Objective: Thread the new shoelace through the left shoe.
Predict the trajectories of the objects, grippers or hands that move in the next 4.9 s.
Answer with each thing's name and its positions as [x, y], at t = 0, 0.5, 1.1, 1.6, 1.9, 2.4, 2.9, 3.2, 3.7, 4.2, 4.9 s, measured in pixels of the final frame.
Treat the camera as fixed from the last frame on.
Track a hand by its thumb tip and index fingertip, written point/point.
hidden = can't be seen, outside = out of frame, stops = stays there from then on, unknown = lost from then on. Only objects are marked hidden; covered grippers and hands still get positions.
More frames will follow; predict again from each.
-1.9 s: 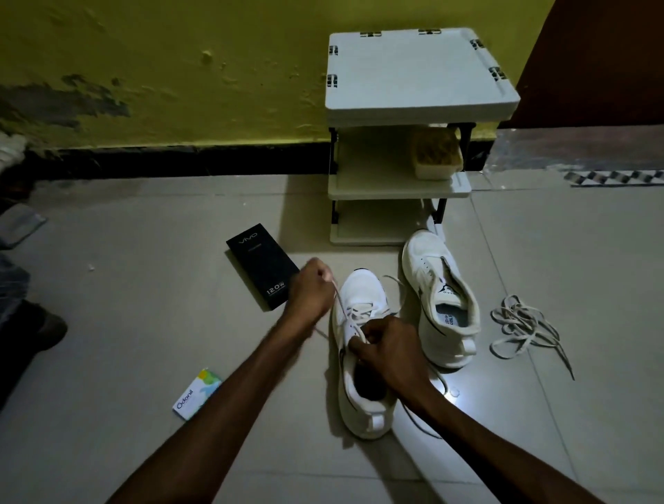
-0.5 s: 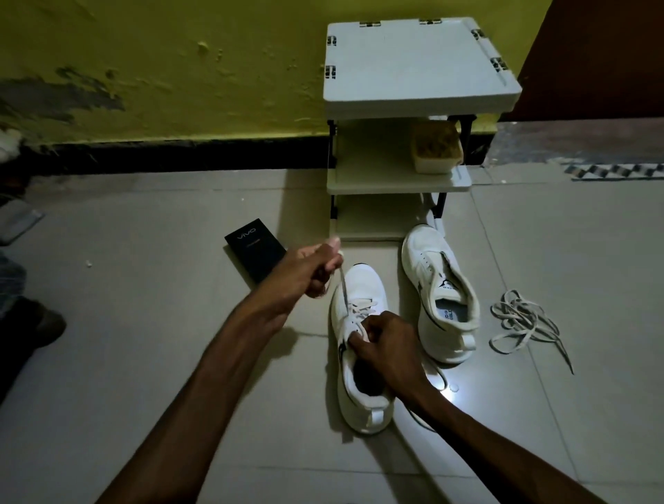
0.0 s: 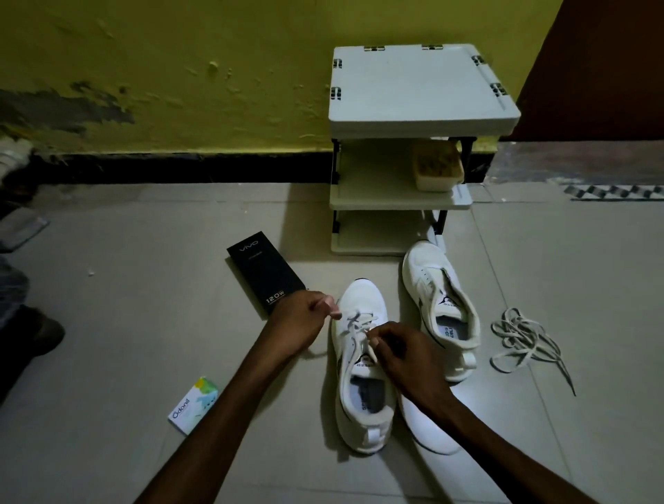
white shoelace: [359, 324] [340, 316] [355, 295] [338, 306] [341, 311] [367, 313] [371, 329] [375, 330] [377, 330] [375, 329] [393, 323]
left hand: [326, 294]/[339, 311] [324, 286]/[339, 291] [315, 287]/[329, 294] [316, 280]/[326, 283] [323, 289]/[332, 290] [361, 302]/[368, 308] [358, 333]/[365, 331] [363, 334]/[371, 334] [368, 335]/[375, 335] [374, 332]/[377, 339] [365, 344]/[374, 335]
right hand: [371, 336]/[368, 340] [361, 327]/[354, 321] [364, 304]/[361, 297] [353, 301]/[341, 317] [356, 294]/[346, 302] [374, 296]/[369, 297] [386, 338]/[388, 346] [396, 346]/[385, 344] [390, 343]/[385, 343] [391, 335]/[380, 340] [451, 220]/[447, 206]

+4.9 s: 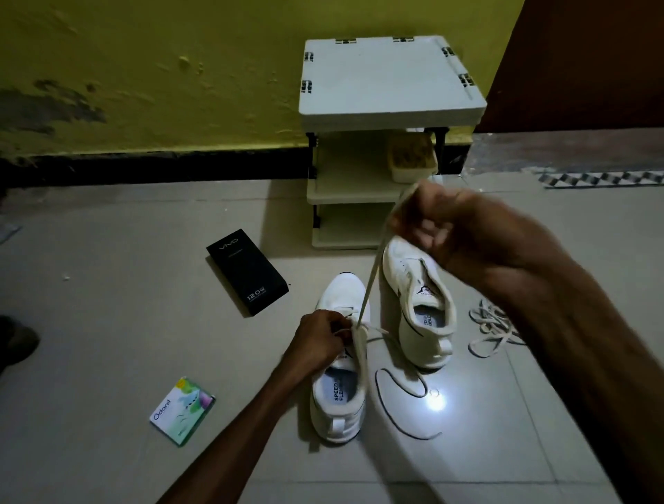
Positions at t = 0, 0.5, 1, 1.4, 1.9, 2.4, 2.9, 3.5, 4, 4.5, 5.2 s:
white shoelace: [362, 312] [348, 319] [342, 321] [358, 323] [356, 323] [363, 314] [355, 279] [373, 277] [359, 293] [349, 284] [340, 321]
left hand: [345, 336]/[353, 327] [337, 290]/[328, 291] [344, 333]/[333, 314] [349, 334]/[336, 315] [340, 332]/[341, 319] [358, 323]/[361, 313] [340, 235]/[342, 240] [359, 264]/[366, 269] [331, 260]/[346, 277] [329, 275]/[336, 282] [347, 341]/[332, 328]
right hand: [415, 208]/[410, 194] [366, 319]/[373, 319] [363, 310]/[369, 325] [375, 280]/[381, 300] [380, 329]/[376, 307] [361, 294]/[374, 311] [397, 339]/[402, 336] [377, 253]/[373, 257] [375, 266]/[381, 257] [358, 285]/[361, 290] [350, 315]/[347, 318]

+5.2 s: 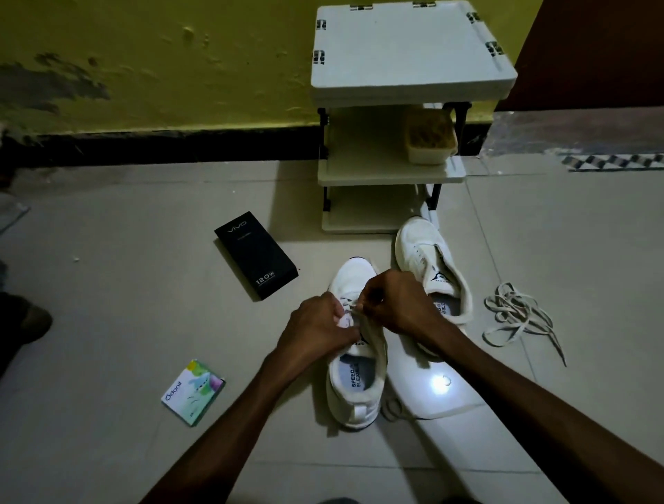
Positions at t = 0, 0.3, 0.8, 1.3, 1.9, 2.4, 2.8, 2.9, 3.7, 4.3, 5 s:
white shoelace: [352, 308] [342, 310] [337, 312] [341, 309] [341, 312] stops
left hand: [359, 328]/[344, 314] [335, 319]/[338, 318] [330, 321]/[338, 317] [333, 321]/[343, 319] [331, 321]/[344, 317] [331, 318]/[342, 315] [332, 319]/[345, 318] [333, 320]/[345, 317] [334, 322]/[344, 318] [333, 319]/[336, 320] [340, 321]/[340, 317]
right hand: [361, 302]/[359, 304] [353, 310]/[353, 315] [342, 317]/[346, 313] [347, 323]/[350, 328] [349, 324]/[342, 323] [344, 320]/[345, 323] [340, 322]/[346, 319] [343, 321]/[345, 323] [344, 325]/[343, 323] [341, 323]/[344, 315] [350, 324]/[340, 314]

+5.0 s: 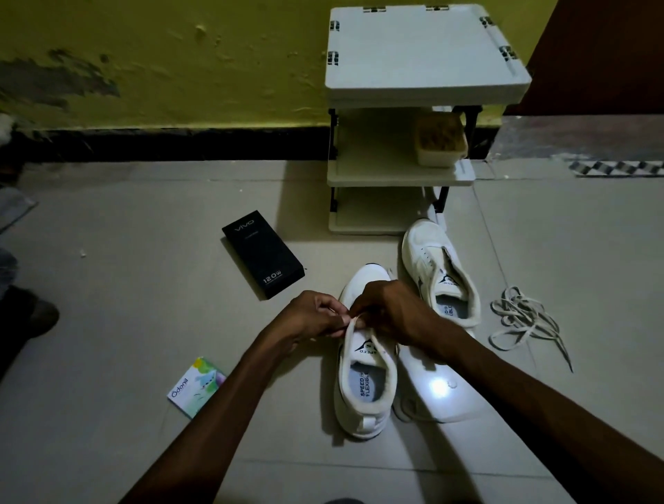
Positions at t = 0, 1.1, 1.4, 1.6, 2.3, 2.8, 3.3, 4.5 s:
white shoelace: [350, 316] [346, 314] [347, 314] [348, 316] [347, 312] [364, 317] [370, 321] [354, 301]
left hand: [347, 321]/[347, 317] [344, 321]/[348, 324] [347, 322]/[349, 320] [351, 321]/[350, 322] [293, 260]/[301, 259] [349, 266]/[355, 290] [363, 303]/[357, 327] [337, 272]/[342, 275]
right hand: [358, 325]/[348, 315] [358, 322]/[348, 322] [359, 321]/[354, 320] [362, 319]/[354, 319] [371, 348]/[376, 347] [374, 344]/[381, 349] [372, 344]/[380, 348] [365, 317]/[356, 317]

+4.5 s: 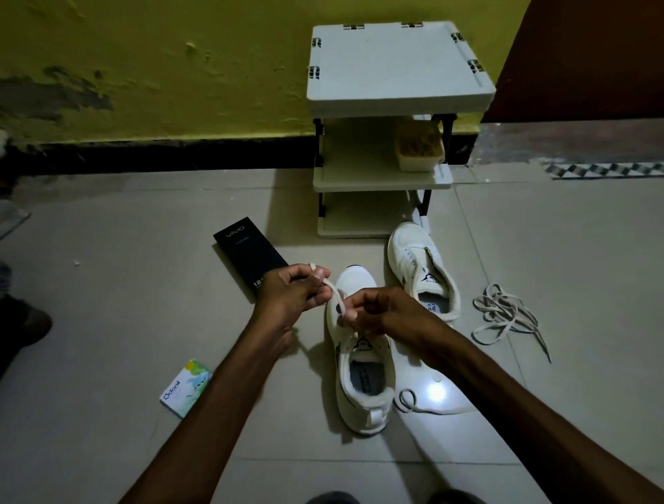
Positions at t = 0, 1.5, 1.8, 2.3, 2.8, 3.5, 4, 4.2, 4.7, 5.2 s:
white shoelace: [338, 298] [366, 317] [366, 318] [362, 318] [362, 317] [368, 318] [366, 313] stops
left hand: [322, 271]/[326, 274] [361, 328]/[369, 329] [368, 325]/[368, 325] [372, 315]/[367, 321] [369, 317]/[369, 318] [372, 325]/[368, 307] [369, 322]/[359, 293] [368, 323]/[349, 288] [360, 316]/[351, 296] [369, 332]/[354, 311]
right hand: [348, 312]/[340, 313] [387, 338]/[389, 345] [388, 338]/[383, 339] [389, 339]/[385, 338] [377, 331]/[382, 340] [374, 332]/[375, 333] [373, 332]/[366, 334] [374, 331]/[366, 335] [366, 338]/[369, 333] [362, 353]/[371, 335]

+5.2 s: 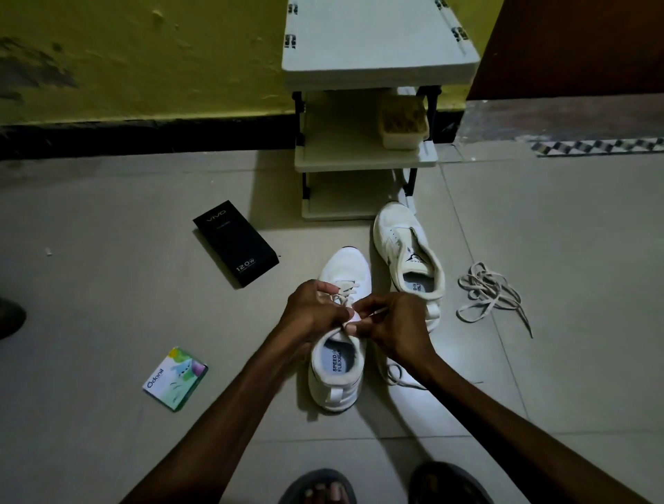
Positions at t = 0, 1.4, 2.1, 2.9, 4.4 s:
white shoelace: [347, 297] [353, 298] [341, 281] [360, 294] [347, 300]
left hand: [353, 314]/[338, 293] [350, 314]/[339, 301] [327, 264]/[340, 234] [335, 323]/[326, 298] [338, 316]/[339, 290]
right hand: [347, 334]/[356, 316] [372, 288]/[372, 283] [353, 297]/[363, 297] [377, 256]/[371, 261] [372, 306]/[372, 306]

